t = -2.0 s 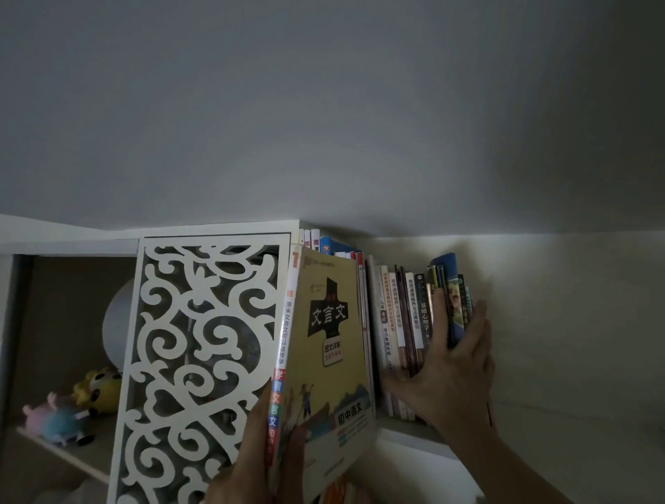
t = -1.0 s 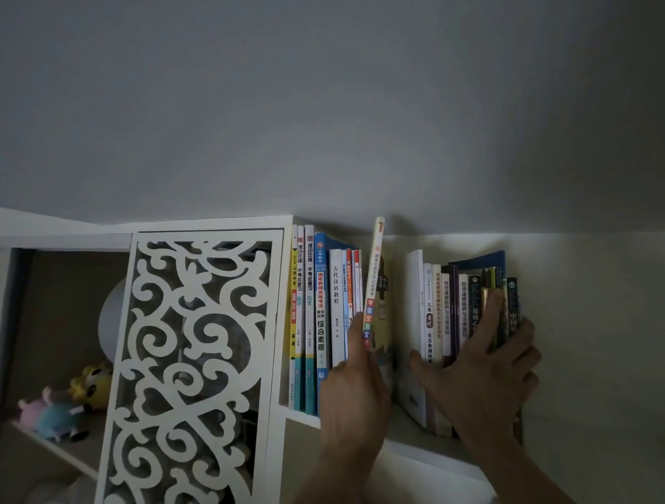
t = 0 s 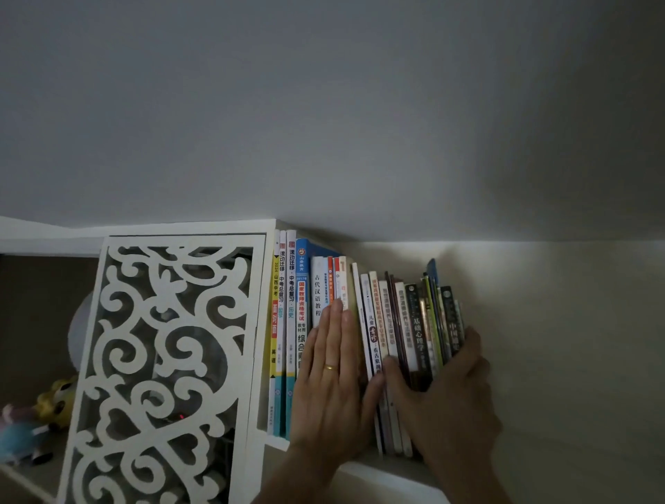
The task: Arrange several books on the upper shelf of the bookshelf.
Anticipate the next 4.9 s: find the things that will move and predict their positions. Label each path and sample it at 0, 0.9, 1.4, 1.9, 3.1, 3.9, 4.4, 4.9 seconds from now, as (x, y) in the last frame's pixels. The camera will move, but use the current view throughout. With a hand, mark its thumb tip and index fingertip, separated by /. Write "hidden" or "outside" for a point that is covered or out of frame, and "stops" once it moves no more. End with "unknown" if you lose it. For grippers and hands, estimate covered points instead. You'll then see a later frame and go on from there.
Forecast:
pink cartoon book: hidden hidden hidden hidden hidden (410, 296) (477, 375) hidden
thin magazine with blue back: (436, 296) (455, 313) stops
bunch of white and black books: (397, 343) (399, 356) (398, 357) (404, 364) (404, 364) (432, 359) (436, 349) (436, 339)
left hand: (384, 371)/(345, 317) (392, 379)/(365, 324) (400, 400)/(362, 340) (393, 325)/(376, 272) (401, 323)/(394, 269) (418, 330)/(402, 299) (373, 336)/(363, 327) (462, 353)/(457, 321)
right hand: (386, 365)/(469, 330) (433, 361)/(472, 377) (427, 365)/(464, 374) (415, 369)/(463, 324) (419, 380)/(483, 335) (432, 378)/(498, 338) (421, 377)/(480, 334) (582, 414)/(560, 358)

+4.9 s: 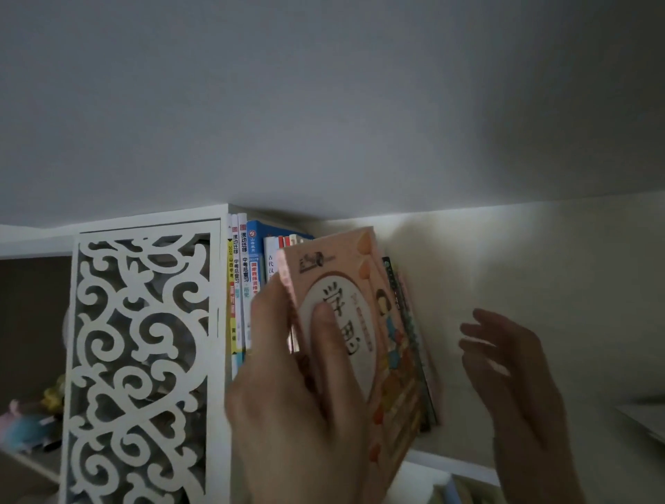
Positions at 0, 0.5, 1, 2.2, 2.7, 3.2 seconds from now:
pink cartoon book: (353, 348) (458, 338) (416, 333) (405, 339) stops
small orange and white book: hidden hidden hidden (361, 299) (344, 351) (451, 318)
bunch of white and black books: (363, 305) (339, 288) stops
left hand: (332, 311)/(331, 282) (407, 349)/(399, 315) (394, 374)/(379, 315) (378, 299)/(360, 271) (370, 335)/(329, 294) (412, 336)/(391, 329)
right hand: (471, 360)/(473, 313) (307, 321)/(306, 302) (416, 370)/(419, 327) (393, 357)/(409, 326) unknown

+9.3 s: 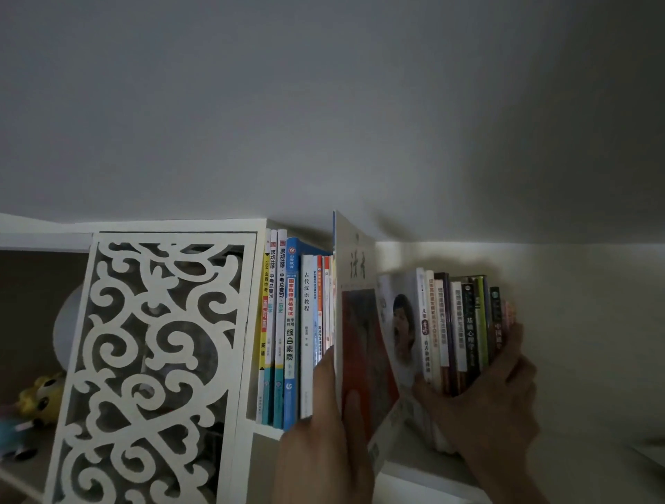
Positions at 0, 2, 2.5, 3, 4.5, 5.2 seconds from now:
thin magazine with blue back: (362, 343) (346, 347) stops
small light blue book: hidden (303, 347) (410, 341) (489, 336) (469, 339) (496, 333)
bunch of thin magazines: (481, 322) (406, 320) (413, 337) (420, 355) (420, 355) (446, 329)
bunch of small teal and pink books: (509, 317) (431, 317) (472, 389) (472, 389) (492, 347) (564, 340)
bunch of white and black books: (449, 338) (381, 340) stops
left hand: (354, 382)/(351, 337) (324, 389)/(316, 360) unknown
right hand: (408, 382)/(513, 325) (359, 353)/(447, 314) (481, 389)/(489, 347) (492, 350)/(486, 350) (446, 367)/(463, 339) (462, 370)/(501, 332)

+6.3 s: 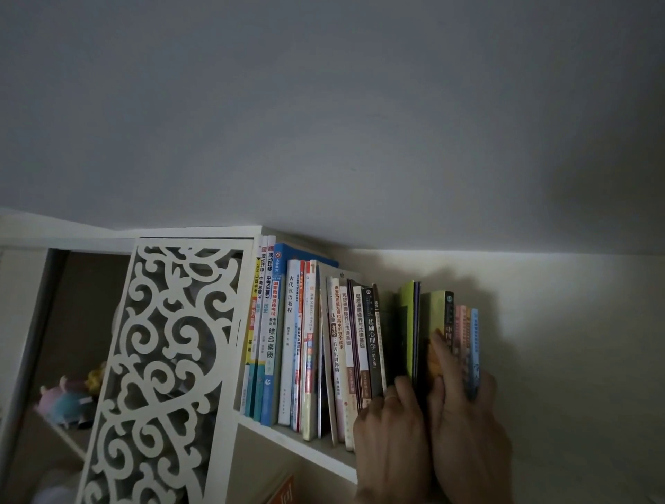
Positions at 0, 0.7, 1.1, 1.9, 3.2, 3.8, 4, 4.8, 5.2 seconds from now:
small light blue book: (474, 348) (476, 349) (472, 348) (504, 355) (422, 336) (424, 352) stops
bunch of thin magazines: (412, 338) (406, 331) (366, 335) (331, 335) (355, 340) (337, 349) stops
bunch of small teal and pink books: (462, 343) (457, 339) (449, 333) (483, 337) (407, 343) (416, 355) stops
bunch of white and black books: (357, 348) (357, 348) (357, 348) (448, 348) (380, 342) (376, 352) stops
left hand: (420, 378)/(411, 403) (443, 413)/(405, 375) (398, 387)/(366, 367) (347, 369)/(317, 328) (364, 386)/(356, 339) (367, 304)/(371, 274) (366, 307)/(369, 268) (351, 318)/(339, 270) (353, 318)/(341, 279)
right hand: (425, 383)/(428, 335) (427, 378)/(425, 340) (405, 373)/(428, 339) (401, 388)/(459, 354) (363, 363)/(426, 341) (356, 386)/(427, 378) (356, 377)/(426, 376) (356, 386)/(430, 365) (358, 387)/(429, 367)

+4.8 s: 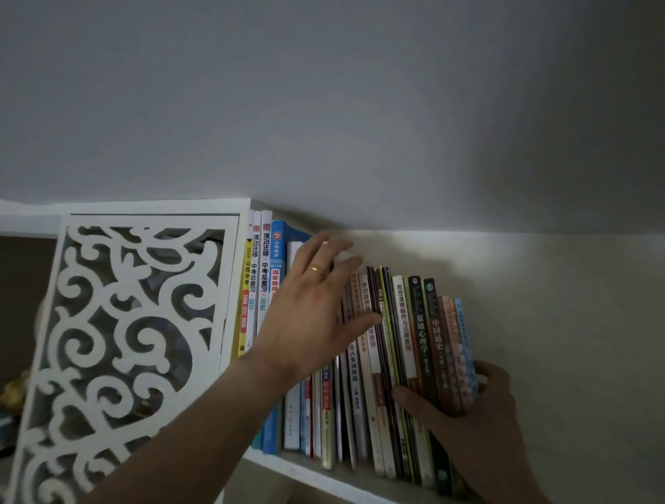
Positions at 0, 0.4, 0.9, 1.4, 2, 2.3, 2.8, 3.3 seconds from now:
small light blue book: (467, 348) (467, 348) (467, 348) (469, 361) (563, 361) outside (525, 374) (463, 341)
orange textbook with white spine: (375, 369) (375, 369) (361, 327) (356, 384) (459, 379) (515, 352) (466, 394) (436, 353)
bunch of small teal and pink books: (454, 351) (454, 351) (454, 351) (462, 385) (504, 377) (618, 393) (495, 372) (451, 346)
left hand: (383, 314)/(359, 254) (383, 313)/(362, 266) (395, 354)/(335, 283) (401, 420)/(333, 329) (460, 397)/(413, 281) (520, 357)/(469, 278) (449, 459)/(396, 366) (366, 453)/(371, 370)
right hand: (395, 400)/(466, 363) (398, 400)/(466, 365) (405, 397)/(469, 364) (449, 377)/(461, 372) (521, 415)/(571, 394) (601, 419)/outside (488, 432)/(511, 382) (425, 385)/(459, 355)

